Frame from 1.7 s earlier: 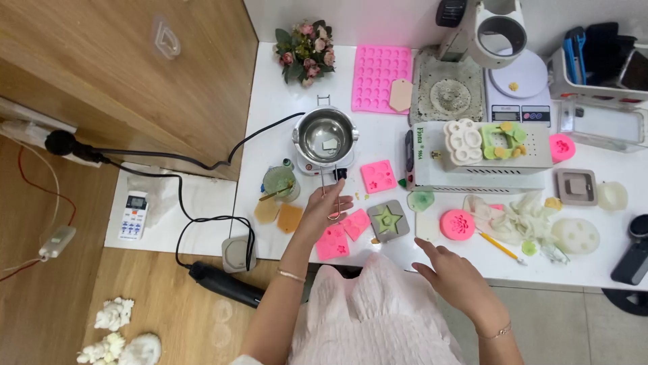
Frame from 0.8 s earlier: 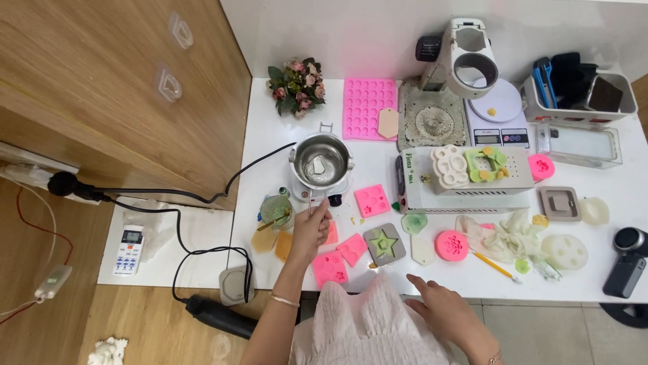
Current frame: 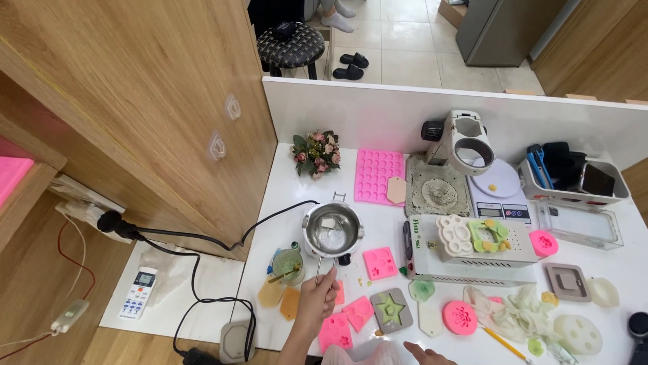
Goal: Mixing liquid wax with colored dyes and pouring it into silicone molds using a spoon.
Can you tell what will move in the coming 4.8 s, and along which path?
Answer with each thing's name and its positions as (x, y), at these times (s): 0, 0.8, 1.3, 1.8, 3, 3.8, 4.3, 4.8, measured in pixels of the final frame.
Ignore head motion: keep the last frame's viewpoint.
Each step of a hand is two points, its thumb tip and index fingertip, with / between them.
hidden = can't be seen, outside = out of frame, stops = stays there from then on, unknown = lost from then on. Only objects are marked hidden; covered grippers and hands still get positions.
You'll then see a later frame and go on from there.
steel melting pot with wire handle: (332, 230) (329, 234) (323, 217) (324, 237) stops
white wax tag: (430, 317) (430, 317) (430, 317) (430, 317) (430, 317) (427, 317) (396, 336) outside
left hand: (332, 270)/(333, 289) (332, 269)/(332, 289) (331, 257)/(331, 274) (332, 272)/(336, 289) outside outside (384, 358)/(369, 336) outside

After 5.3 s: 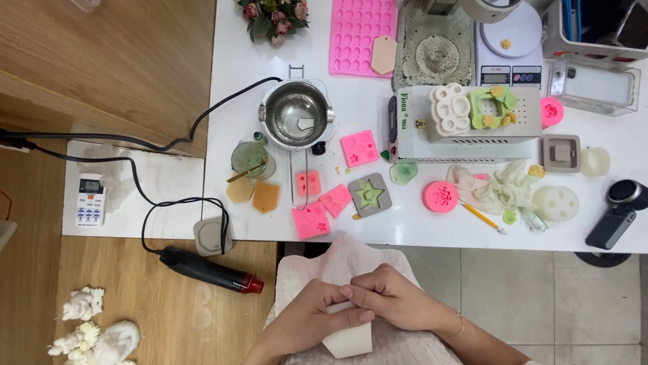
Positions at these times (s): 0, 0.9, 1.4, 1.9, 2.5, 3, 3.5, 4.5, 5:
white wax tag: (347, 333) (332, 299) (347, 320) (347, 315) (299, 253) (285, 257) (277, 234) (328, 192) (362, 105)
left hand: (369, 318)/(368, 317) (355, 293)/(355, 288) (362, 313)/(364, 322) (364, 297)/(369, 307) (311, 223)/(320, 237) (328, 239)/(330, 250) (311, 205)/(315, 224) (328, 191)/(338, 173) (310, 186)/(298, 159)
right hand: (348, 291)/(358, 310) (323, 265)/(348, 276) (343, 291)/(369, 307) (349, 273)/(366, 297) (306, 118)/(312, 110) (316, 220)/(327, 243) (343, 131)/(342, 155) (350, 184)/(338, 178) (367, 102)/(374, 92)

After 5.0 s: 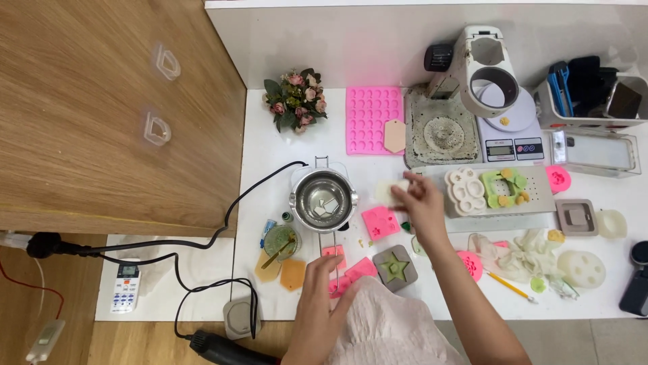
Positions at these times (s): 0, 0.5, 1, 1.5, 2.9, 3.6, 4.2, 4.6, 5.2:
white wax tag: (390, 193) (370, 146) stops
long gold spoon: (274, 257) (274, 257) (274, 257) (274, 257) (258, 265) (258, 272) (259, 269) (268, 252) (262, 251)
left hand: (356, 287)/(340, 258) (309, 317)/(312, 317) (334, 326)/(336, 314) (310, 292)/(314, 288) (245, 281)/(240, 278) (230, 306)/(225, 303) (230, 299)/(230, 298) (247, 291)/(246, 289) (285, 284)/(290, 288)
right hand: (394, 189)/(399, 178) (372, 143)/(381, 135) (395, 274)/(390, 258) (501, 310)/(509, 309) (362, 317)/(362, 309) (282, 244)/(278, 242) (293, 245)/(286, 239) (269, 261)/(266, 268) (285, 269)/(283, 260)

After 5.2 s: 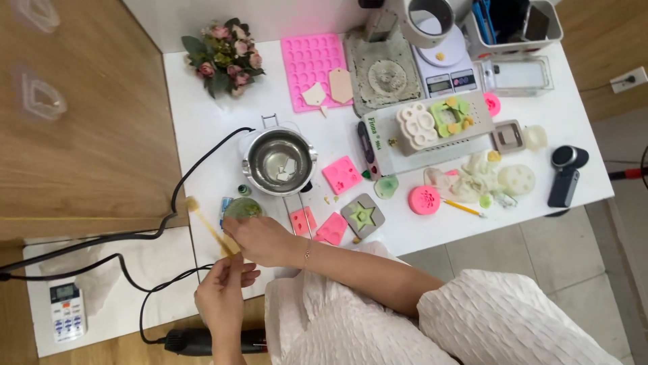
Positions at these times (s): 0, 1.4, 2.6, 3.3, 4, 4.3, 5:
long gold spoon: (211, 229) (225, 230) (236, 220) (239, 214) (235, 224) (239, 243) (244, 245)
yellow craft knife: (464, 208) (451, 212) (237, 225) (239, 229) (243, 225) (246, 227) (249, 224)
left hand: (243, 256)/(250, 260) (240, 259)/(244, 249) (231, 250)/(243, 244) (235, 244)/(246, 238) (241, 249)/(250, 253) (243, 267)/(252, 279) (248, 264)/(255, 274)
right hand: (240, 241)/(235, 233) (452, 218)/(456, 212) (272, 216)/(247, 210) (274, 228)/(247, 222) (264, 223)/(257, 220) (272, 227)/(257, 222) (279, 234)/(262, 223)

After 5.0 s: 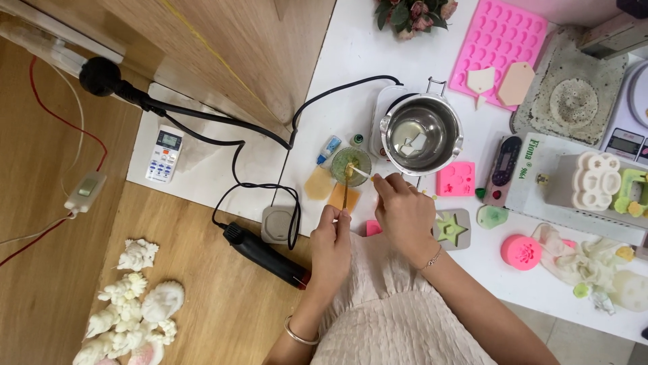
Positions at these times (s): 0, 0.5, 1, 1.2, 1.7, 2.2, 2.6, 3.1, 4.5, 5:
long gold spoon: (346, 190) (344, 187) (362, 217) (346, 210) (340, 195) (344, 188) (343, 188) (343, 186) (347, 184) (347, 183)
left hand: (345, 210)/(344, 223) (336, 215)/(340, 229) (328, 222)/(332, 239) (326, 222)/(331, 239) (327, 211)/(332, 227) (335, 211)/(337, 221) (335, 210)/(339, 219) (338, 210)/(340, 216) (338, 205)/(347, 218) (338, 205)/(346, 219)
right hand: (385, 200)/(376, 181) (383, 194)/(377, 181) (392, 189)/(385, 180) (401, 196)/(390, 182) (396, 197)/(376, 178) (390, 199)/(373, 177) (386, 203)/(374, 176) (382, 206)/(373, 177) (389, 203)/(375, 175) (389, 202)/(376, 174)

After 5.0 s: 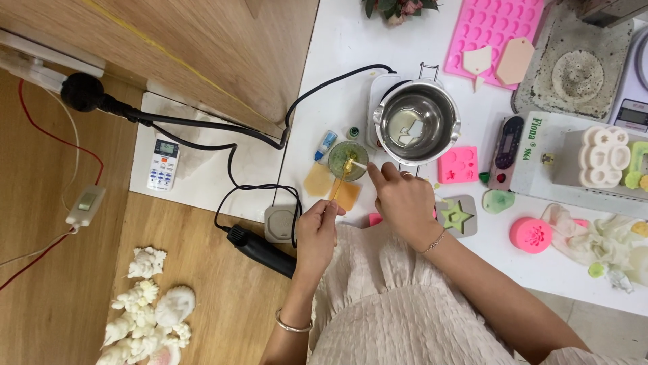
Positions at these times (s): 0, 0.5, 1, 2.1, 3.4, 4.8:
long gold spoon: (341, 180) (344, 180) (349, 186) (344, 182) (336, 199) (336, 199)
yellow craft knife: (364, 167) (360, 173) (364, 169) (381, 177) (495, 246) (495, 246)
small green dye bottle: (353, 133) (353, 133) (353, 133) (353, 133) (349, 137) (332, 156)
left hand: (333, 203)/(343, 216) (335, 204)/(344, 216) (336, 204)/(347, 217) (327, 199)/(322, 193) (342, 146)/(357, 129) (342, 168)/(337, 157)
right hand: (385, 196)/(370, 169) (384, 197)/(370, 170) (382, 203)/(374, 172) (389, 198)/(381, 171) (515, 251)/(524, 245) (459, 192)/(466, 185)

